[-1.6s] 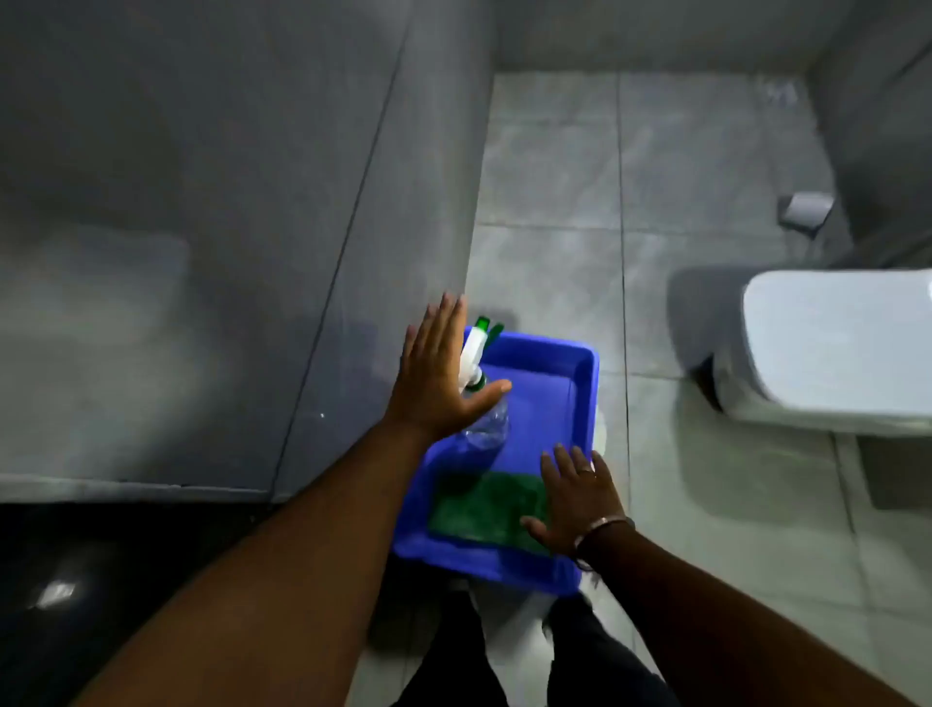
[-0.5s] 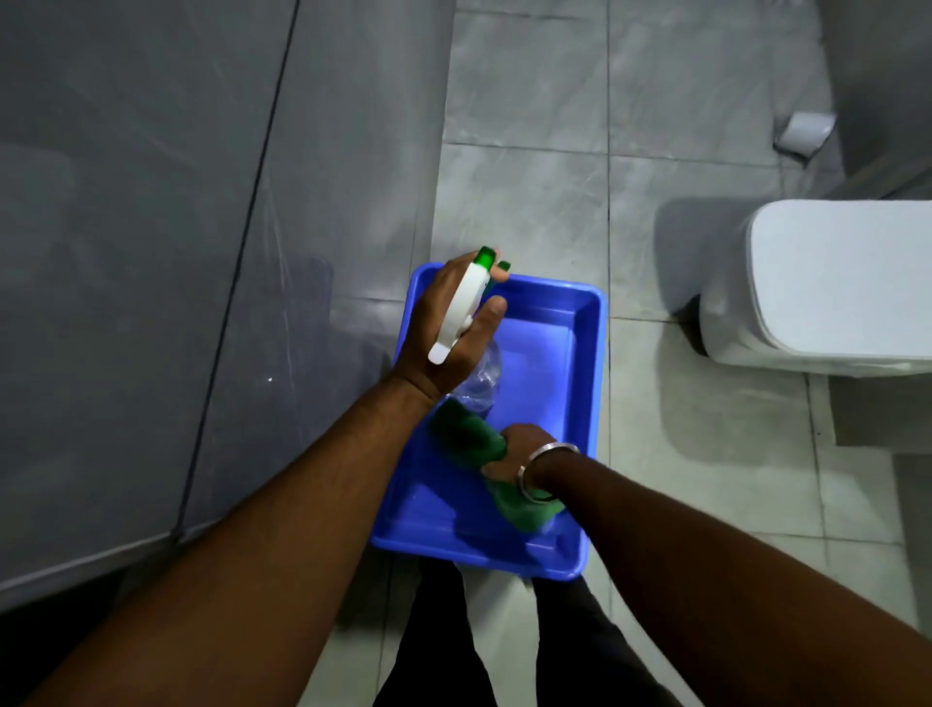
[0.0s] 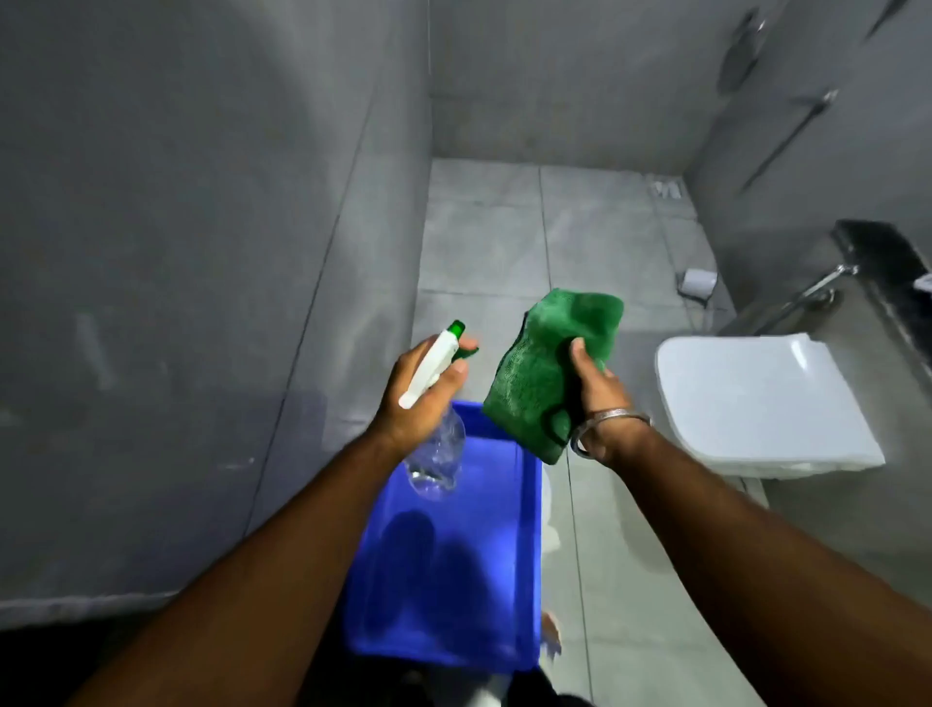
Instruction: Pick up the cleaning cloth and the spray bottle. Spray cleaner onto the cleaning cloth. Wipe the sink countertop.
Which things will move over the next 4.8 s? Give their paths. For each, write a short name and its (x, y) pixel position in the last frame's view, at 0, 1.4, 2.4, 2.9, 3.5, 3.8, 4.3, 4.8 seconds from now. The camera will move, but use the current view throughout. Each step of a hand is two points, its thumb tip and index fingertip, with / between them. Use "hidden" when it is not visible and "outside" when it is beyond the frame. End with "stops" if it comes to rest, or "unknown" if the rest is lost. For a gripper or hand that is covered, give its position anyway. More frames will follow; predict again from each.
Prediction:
green cleaning cloth: (548, 370) (646, 236) (533, 436) (441, 678) outside outside outside (35, 644)
clear spray bottle with white and green nozzle: (435, 423) (472, 380) (429, 464) stops
left hand: (463, 365)/(471, 349) (489, 317)/(501, 280) (445, 482)/(382, 444) (371, 635)/(397, 520) outside outside outside outside
right hand: (566, 342)/(548, 354) (686, 186)/(634, 207) (566, 395)/(530, 397) (449, 668)/(414, 671) outside outside outside (16, 705)/outside

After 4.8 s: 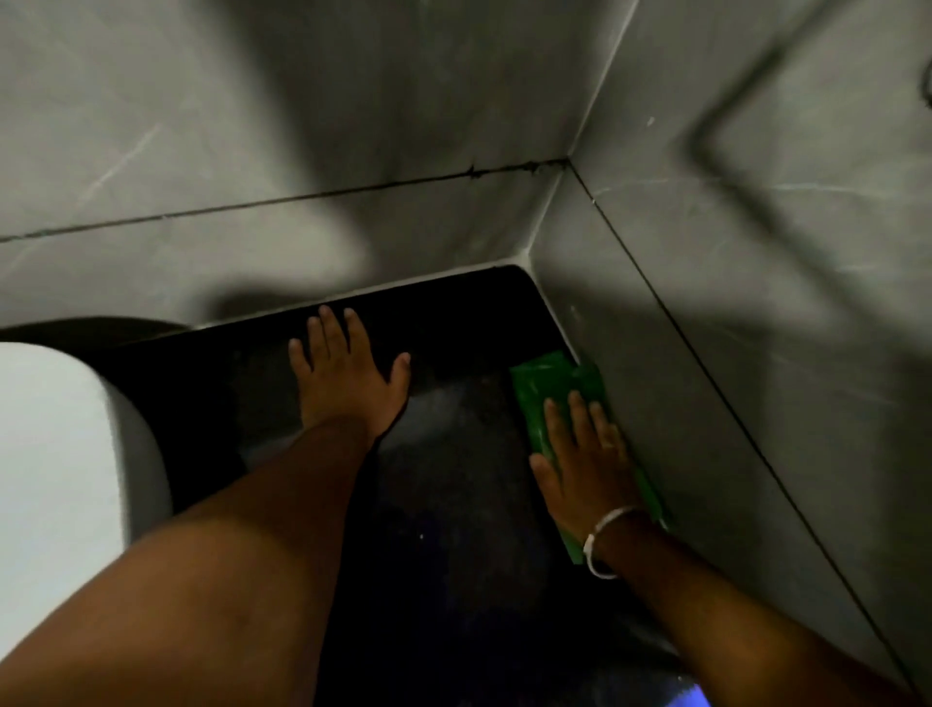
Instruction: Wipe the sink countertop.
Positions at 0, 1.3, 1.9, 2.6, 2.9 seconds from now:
green cleaning cloth: (577, 442) (594, 470) (598, 481) (503, 681) (638, 641)
left hand: (401, 357)/(342, 315) (401, 359)/(343, 317) (379, 597)/(324, 541) (378, 593)/(324, 534) (381, 593)/(327, 533)
right hand: (533, 459)/(550, 408) (550, 484)/(572, 429) (563, 497)/(579, 442) outside/(476, 675) (591, 680)/(610, 604)

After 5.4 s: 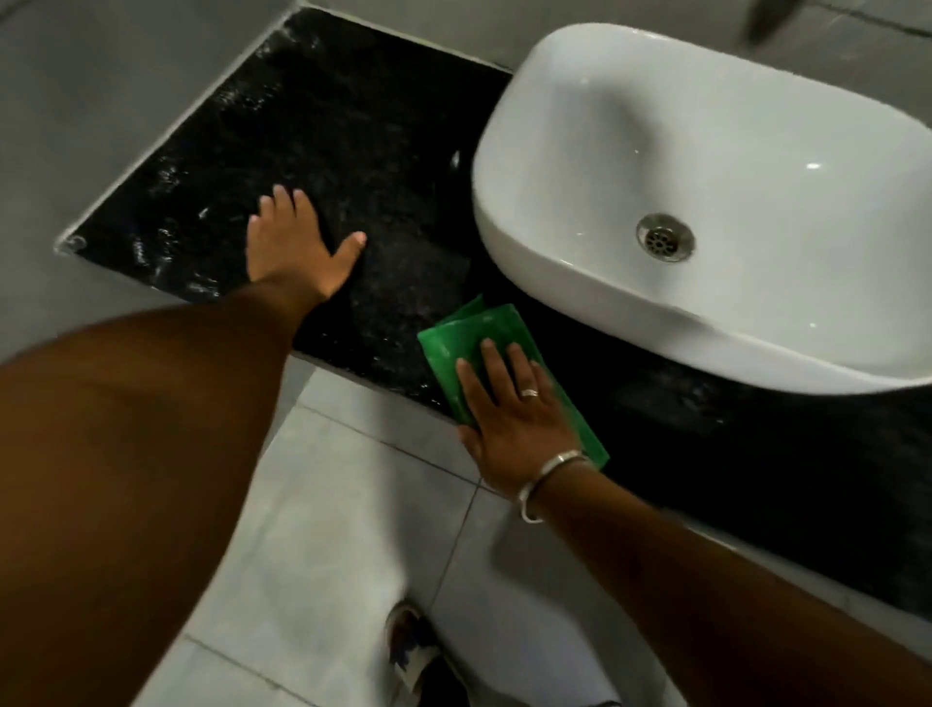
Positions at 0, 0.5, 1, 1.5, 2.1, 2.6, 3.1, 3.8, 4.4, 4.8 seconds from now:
green cleaning cloth: (502, 382) (494, 400) (464, 361) (331, 306) (283, 278) (283, 269) (178, 233) (191, 238) (214, 188) (237, 167)
left hand: (356, 235)/(290, 193) (316, 228)/(274, 191) (314, 233)/(277, 198) (231, 198)/(222, 161) (216, 192)/(219, 162) (305, 261)/(276, 217) (191, 232)/(193, 181) (206, 236)/(205, 183) (216, 192)/(220, 142) (250, 164)/(243, 115)
right hand: (464, 430)/(470, 366) (454, 439)/(464, 381) (428, 399)/(438, 341) (273, 334)/(307, 285) (313, 183)/(343, 156) (341, 187)/(361, 154) (335, 187)/(359, 152) (335, 193)/(360, 156) stops

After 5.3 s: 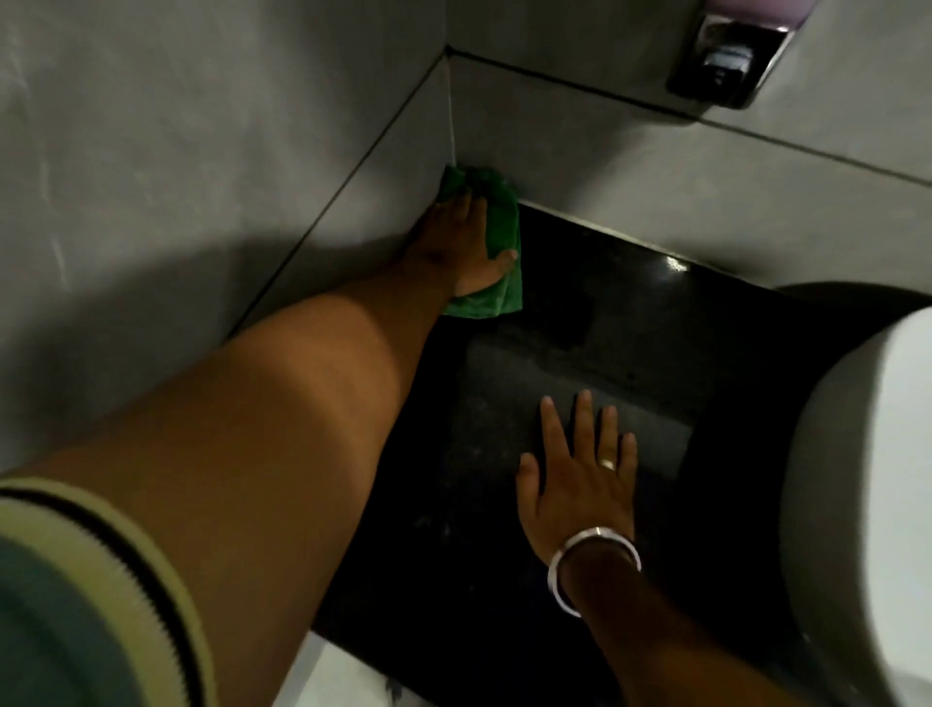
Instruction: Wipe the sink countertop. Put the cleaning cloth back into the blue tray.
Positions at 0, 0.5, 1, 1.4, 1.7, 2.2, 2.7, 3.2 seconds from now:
green cleaning cloth: (484, 245) (462, 284) (429, 500) (398, 604) (406, 612) outside outside outside
left hand: (510, 257)/(474, 197) (494, 299)/(455, 231) (445, 547)/(443, 440) (401, 609)/(374, 499) (386, 578)/(360, 555) outside outside outside
right hand: (529, 460)/(553, 403) (527, 461)/(552, 404) (564, 463)/(568, 408) (435, 544)/(456, 448) (420, 564)/(418, 474) outside unknown

